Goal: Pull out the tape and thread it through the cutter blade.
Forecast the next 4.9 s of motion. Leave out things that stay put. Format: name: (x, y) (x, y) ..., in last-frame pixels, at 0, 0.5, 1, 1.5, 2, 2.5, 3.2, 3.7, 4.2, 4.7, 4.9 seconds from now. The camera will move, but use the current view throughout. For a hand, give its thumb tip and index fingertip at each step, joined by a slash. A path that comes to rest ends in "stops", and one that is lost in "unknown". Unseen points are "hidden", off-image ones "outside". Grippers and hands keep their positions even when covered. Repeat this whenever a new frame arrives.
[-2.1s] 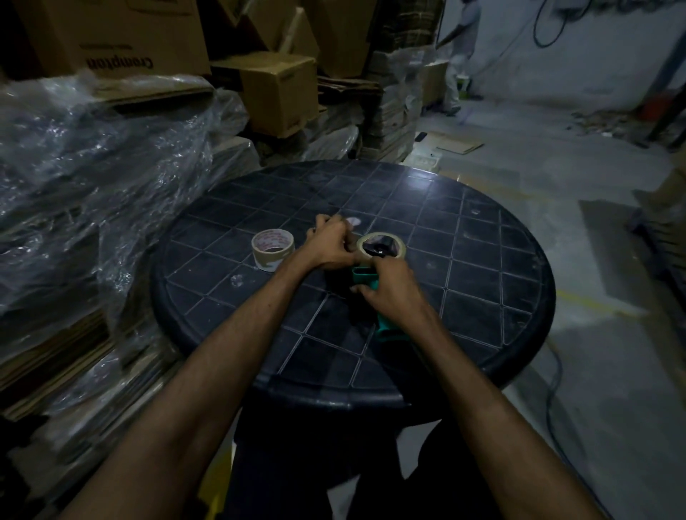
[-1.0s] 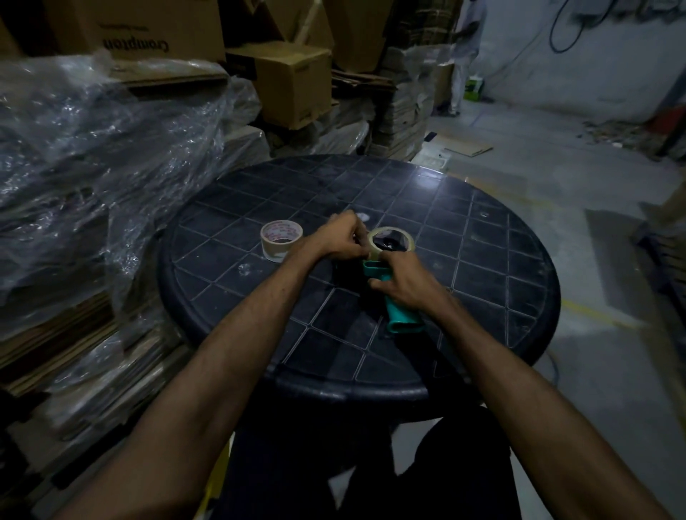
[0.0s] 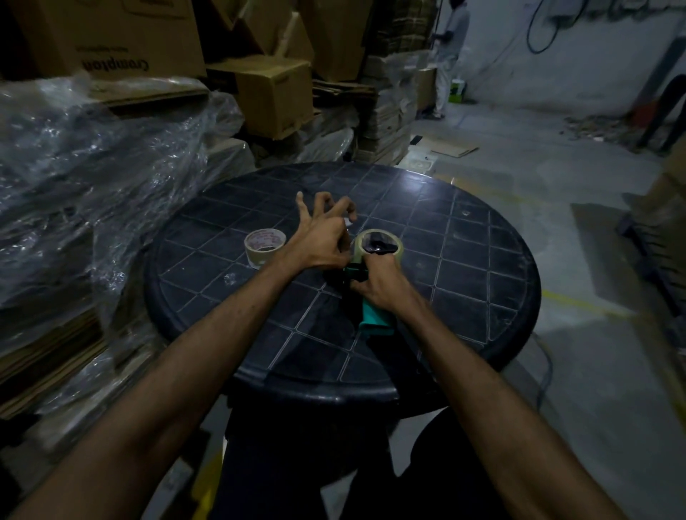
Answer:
teal tape dispenser with tape roll: (371, 270) (367, 270) (355, 267) (356, 269) (353, 267) (353, 268) (353, 268) (366, 267) (373, 271) stops
strip of clear tape: hidden hidden hidden hidden (313, 270) (309, 272) (314, 281) (310, 282) (324, 266) (329, 267) (329, 267)
left hand: (347, 255)/(338, 251) (343, 255)/(337, 238) (320, 254)/(311, 245) (317, 255)/(310, 249) (296, 264)/(285, 262) (303, 271)/(295, 265) (306, 277)/(303, 278) (294, 281)/(296, 284) (309, 258)/(306, 259) (326, 258)/(322, 253) (324, 253)/(313, 259)
right hand: (355, 283)/(361, 271) (350, 278)/(360, 270) (343, 280)/(355, 269) (345, 281)/(348, 270) (347, 282)/(353, 268) (342, 281)/(350, 267) (339, 281)/(353, 266) (353, 275)/(367, 262) (371, 287)/(375, 271) (363, 291)/(369, 277) (361, 287)/(369, 274)

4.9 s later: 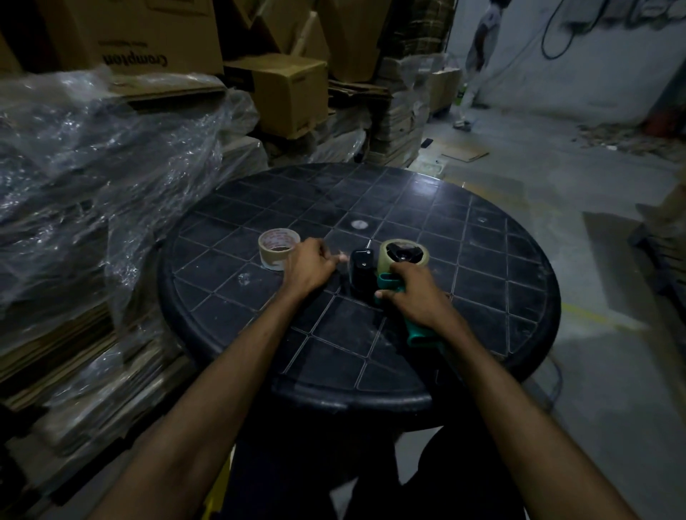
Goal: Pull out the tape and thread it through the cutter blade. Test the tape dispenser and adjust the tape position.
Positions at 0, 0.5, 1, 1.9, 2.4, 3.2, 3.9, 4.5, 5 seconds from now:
teal tape dispenser with tape roll: (390, 278) (392, 276) (397, 272) (397, 272) (395, 268) (389, 203) (344, 223) (373, 264) (377, 265)
strip of clear tape: (345, 270) (339, 271) (358, 280) hidden hidden hidden hidden (414, 280) (412, 286)
left hand: (340, 256)/(329, 261) (323, 259)/(320, 246) (359, 281)/(348, 288) (338, 247)/(329, 217) (394, 305)/(380, 303) (374, 247)/(380, 249) (343, 264)/(337, 267) (340, 281)/(342, 286) (343, 282)/(339, 275)
right hand: (378, 292)/(386, 280) (376, 291)/(387, 280) (375, 280)/(394, 270) (378, 277)/(399, 271) (409, 275)/(400, 264) (449, 265)/(440, 271) (406, 271)/(404, 270) (407, 279)/(419, 289) (412, 288)/(413, 283)

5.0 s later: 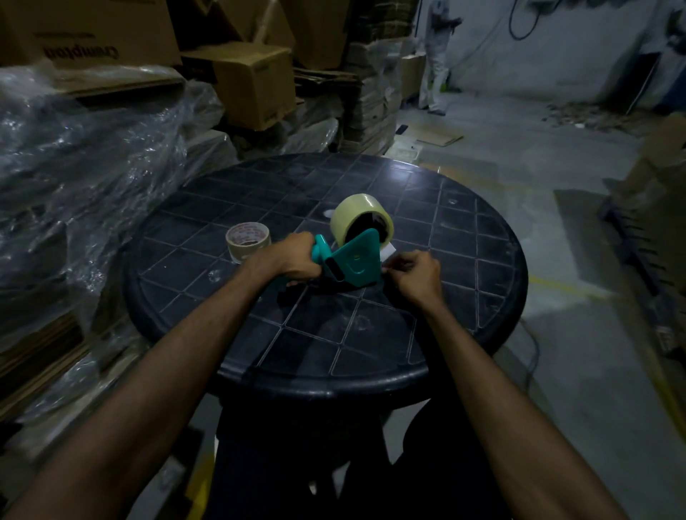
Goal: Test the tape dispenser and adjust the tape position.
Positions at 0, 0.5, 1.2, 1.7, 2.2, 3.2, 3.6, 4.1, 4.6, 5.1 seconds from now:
teal tape dispenser with tape roll: (347, 252) (347, 252) (310, 259) (322, 255) (333, 256) (259, 238) (258, 216) (289, 212) (322, 223) (307, 213)
strip of clear tape: (384, 270) (381, 273) (361, 274) (363, 274) (368, 273) (353, 274) (354, 273) (358, 272) (357, 272) hidden
left hand: (315, 271)/(311, 265) (306, 267)/(302, 255) (261, 269)/(257, 260) (269, 259)/(267, 258) (284, 245)/(279, 253) (241, 286)/(237, 286) (276, 250)/(275, 254) (302, 242)/(306, 244) (329, 249)/(326, 245) (318, 220)/(337, 224)
right hand: (384, 273)/(385, 268) (382, 268)/(390, 267) (380, 271)/(387, 268) (381, 270)/(387, 268) (383, 272)/(390, 269) (385, 272)/(386, 272) (383, 271)/(386, 270) (385, 272)/(379, 262) (379, 271)/(380, 262) (328, 232)/(333, 256)

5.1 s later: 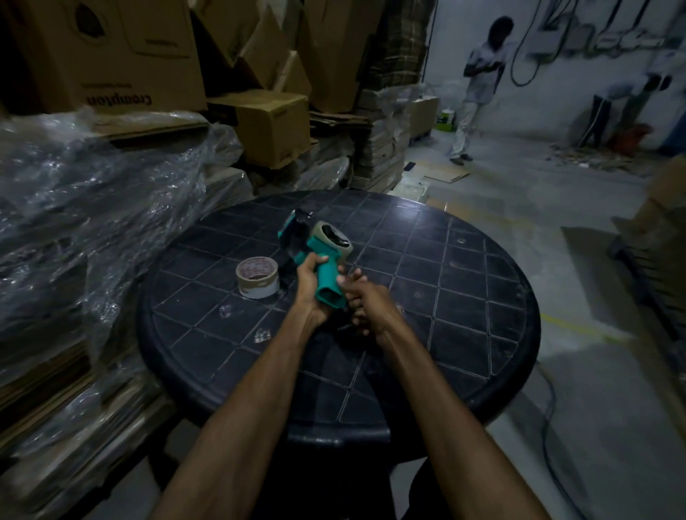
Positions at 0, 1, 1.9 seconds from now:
teal tape dispenser with tape roll: (319, 253) (352, 265) (352, 269)
left hand: (330, 260)/(349, 264) (369, 283)/(363, 287) (360, 286)/(349, 297)
right hand: (340, 273)/(343, 296) (357, 296)/(357, 310) (362, 302)/(363, 320)

